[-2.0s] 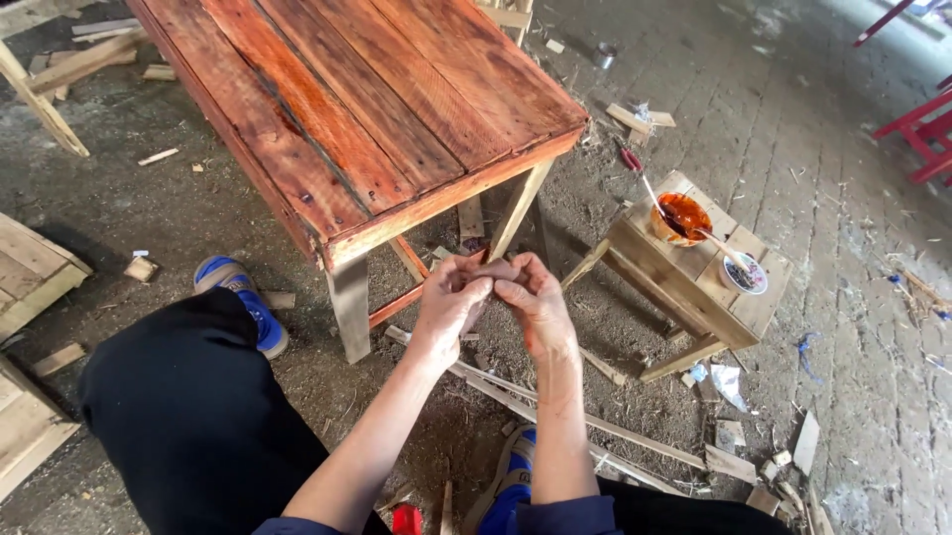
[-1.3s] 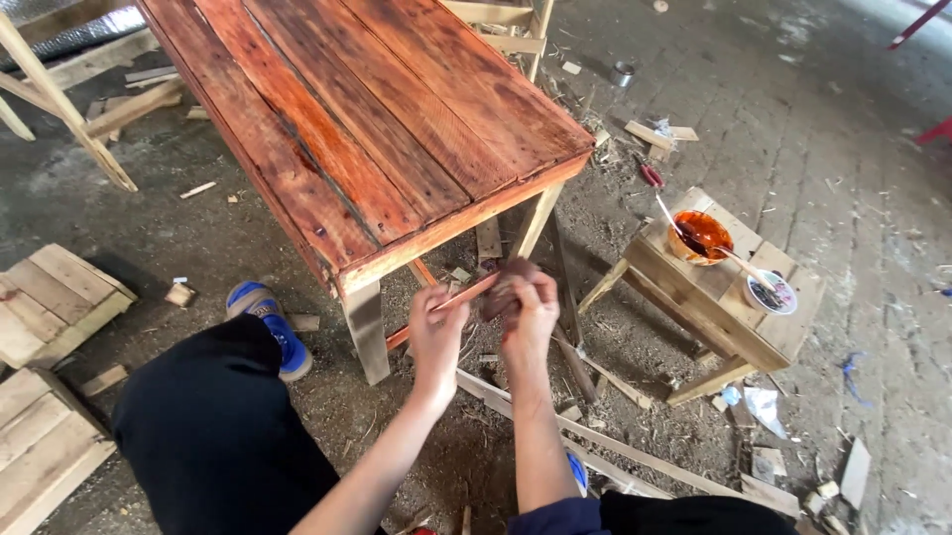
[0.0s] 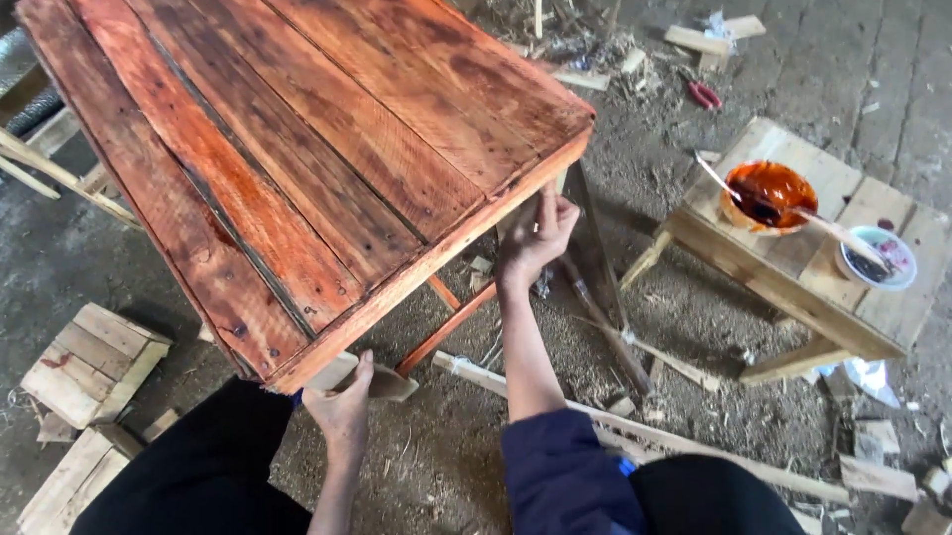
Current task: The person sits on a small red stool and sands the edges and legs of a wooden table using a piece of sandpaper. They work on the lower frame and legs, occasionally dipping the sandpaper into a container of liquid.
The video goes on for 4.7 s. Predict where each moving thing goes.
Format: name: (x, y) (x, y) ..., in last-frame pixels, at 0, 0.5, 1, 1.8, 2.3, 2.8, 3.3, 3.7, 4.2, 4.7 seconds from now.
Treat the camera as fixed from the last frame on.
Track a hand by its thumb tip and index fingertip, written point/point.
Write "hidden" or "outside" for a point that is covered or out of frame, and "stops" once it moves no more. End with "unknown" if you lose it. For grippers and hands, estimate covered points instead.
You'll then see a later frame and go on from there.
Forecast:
brown piece of sandpaper: (527, 223) (522, 250) (523, 270) (524, 254) (532, 203) (528, 213) (534, 234) (540, 239) (529, 255) (534, 267)
right hand: (544, 210)/(550, 194) (532, 240)/(553, 206) (525, 259)/(532, 242) (534, 241)/(543, 216) (547, 192)/(567, 162) (537, 210)/(565, 176) (534, 217)/(561, 191) (547, 227)/(560, 196) (537, 254)/(549, 227) (539, 264)/(555, 235)

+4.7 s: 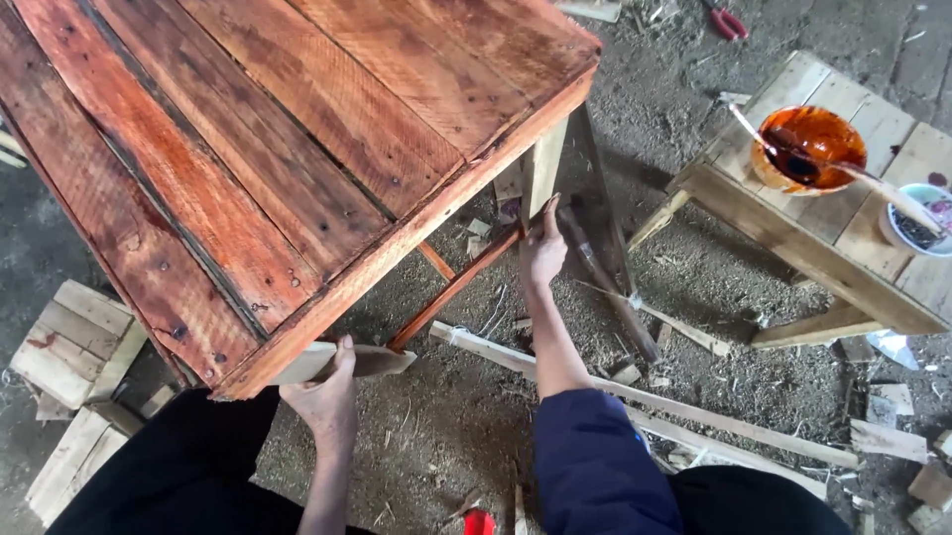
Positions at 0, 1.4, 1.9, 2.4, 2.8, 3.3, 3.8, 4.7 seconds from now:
brown piece of sandpaper: (533, 230) (532, 240) (532, 244) (525, 249) (533, 244) (534, 175) (581, 198) (543, 176)
left hand: (347, 338)/(325, 338) (351, 358)/(320, 359) (350, 358)/(331, 358) (352, 361)/(332, 367) (348, 355)/(320, 352) (341, 343)/(309, 347) (551, 194)/(511, 167) (575, 129)/(544, 110)
right hand: (538, 227)/(555, 194) (532, 234)/(548, 221) (525, 254)/(539, 229) (531, 247)/(530, 233) (533, 247)/(537, 233) (534, 192)/(559, 168) (568, 209)/(585, 181) (536, 172)/(556, 138)

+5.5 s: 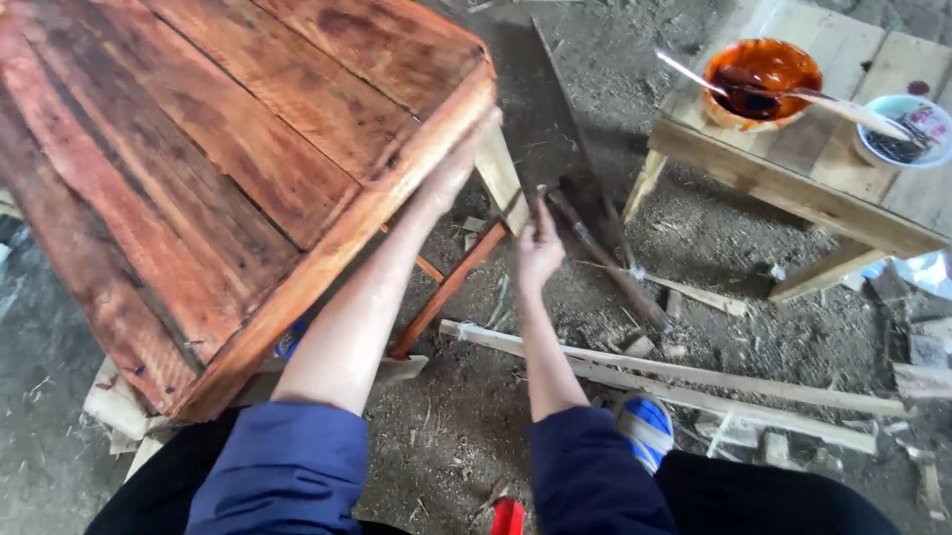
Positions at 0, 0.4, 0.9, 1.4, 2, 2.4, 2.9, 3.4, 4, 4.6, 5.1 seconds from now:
brown piece of sandpaper: (535, 205) (540, 155) (538, 134) (525, 158) (534, 198) (489, 171) (507, 235) (518, 253) (516, 279) (493, 300) (470, 281)
left hand: (505, 116)/(502, 104) (523, 132)/(499, 118) (393, 383)/(346, 384) (378, 384)/(368, 384) (357, 419)/(325, 423) (464, 251)/(428, 212) (465, 214)/(451, 191) (480, 216)/(462, 204) (488, 215)/(471, 204) (485, 220)/(466, 208) (479, 302)/(465, 283)
right hand: (533, 221)/(538, 199) (537, 155)/(537, 150) (540, 156)/(538, 146) (518, 183)/(517, 174) (531, 214)/(531, 212) (494, 194)/(486, 173) (510, 242)/(502, 216) (512, 267)/(518, 246) (512, 287)/(515, 270) (493, 307)/(494, 300) (476, 288)/(475, 284)

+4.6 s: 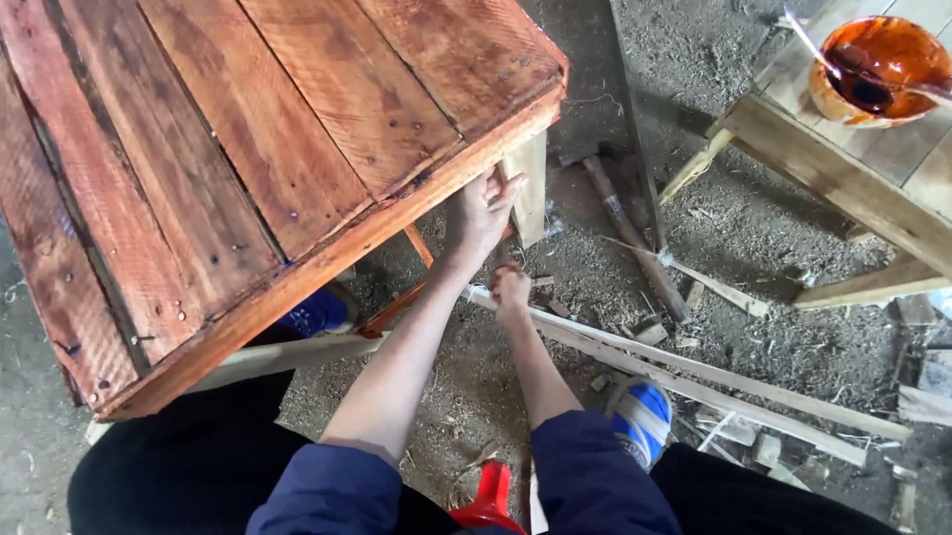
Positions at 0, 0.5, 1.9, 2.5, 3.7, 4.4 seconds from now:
brown piece of sandpaper: (504, 265) (498, 248) (553, 154) (537, 166) (543, 169) (546, 164)
left hand: (525, 182)/(504, 166) (509, 274)/(493, 250) (534, 194)/(505, 153) (520, 205)/(500, 164) (550, 168)/(511, 155) (514, 176)/(513, 169)
right hand: (504, 273)/(505, 265) (502, 257)/(502, 251) (537, 178)/(537, 149) (523, 177)/(532, 146) stops

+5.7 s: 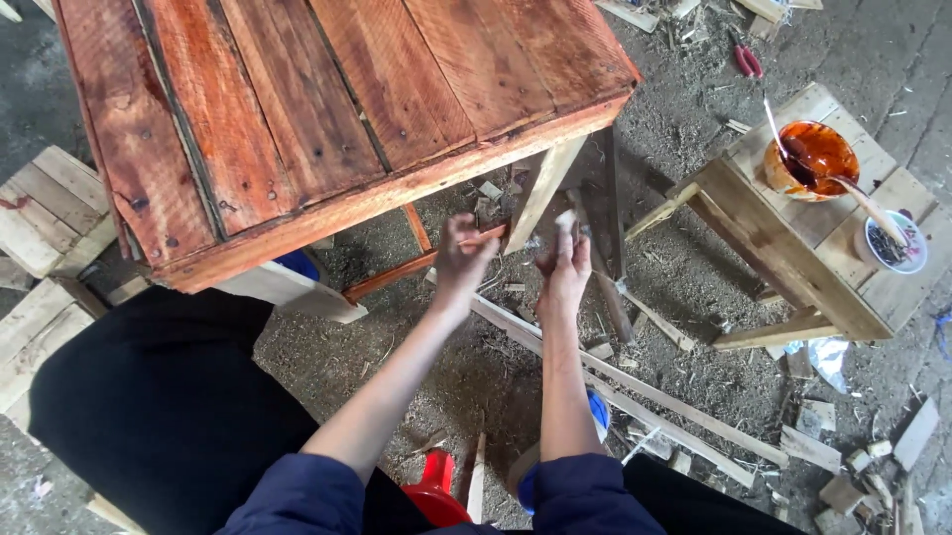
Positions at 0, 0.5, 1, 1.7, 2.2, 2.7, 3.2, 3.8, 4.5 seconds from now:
brown piece of sandpaper: (556, 247) (533, 225) (561, 206) (552, 225) (611, 195) (550, 233) (546, 226) (588, 223) (583, 232)
left hand: (502, 239)/(474, 220) (459, 247)/(456, 239) (449, 249)/(441, 239) (473, 264)/(469, 258) (490, 283)/(489, 267) (487, 260)/(483, 257) (470, 238)/(473, 253) (472, 252)/(474, 251) (487, 268)/(489, 264)
right hand: (564, 227)/(559, 236) (520, 214)/(545, 222) (552, 192)/(565, 206) (546, 209)/(552, 215) (597, 193)/(596, 204) (551, 206)/(545, 218) (535, 211)/(541, 218) (573, 215)/(568, 227) (581, 215)/(578, 229)

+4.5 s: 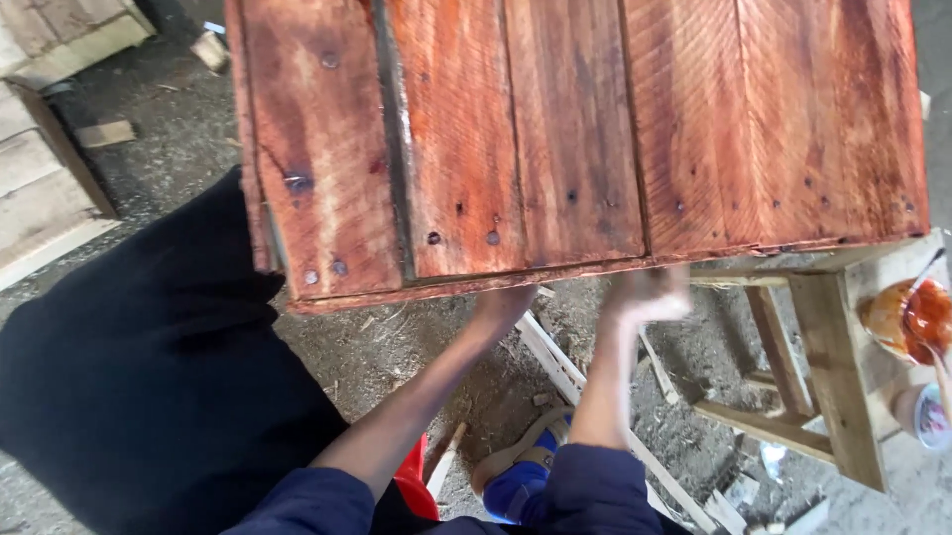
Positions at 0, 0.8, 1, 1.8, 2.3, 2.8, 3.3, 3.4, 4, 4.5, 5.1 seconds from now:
brown piece of sandpaper: (652, 278) (629, 253) (712, 246) (719, 245) (670, 241) (617, 245) (644, 245) (701, 245) (651, 242) (612, 246) (606, 247)
left hand: (532, 268)/(534, 263) (581, 267)/(582, 267) (568, 263)/(564, 272) (563, 266)/(565, 261) (565, 269)/(567, 262) (561, 265)/(564, 256) (556, 263)/(555, 259) (554, 262)/(554, 259) (559, 269)/(563, 264) (554, 265)/(555, 261) (544, 264)/(546, 262)
right hand: (658, 259)/(648, 272) (632, 238)/(633, 250) (705, 226)/(701, 235) (700, 230)/(692, 245) (674, 229)/(666, 241) (615, 231)/(620, 254) (635, 227)/(635, 250) (684, 214)/(676, 236) (656, 225)/(652, 245) (611, 225)/(614, 250) (596, 234)/(603, 258)

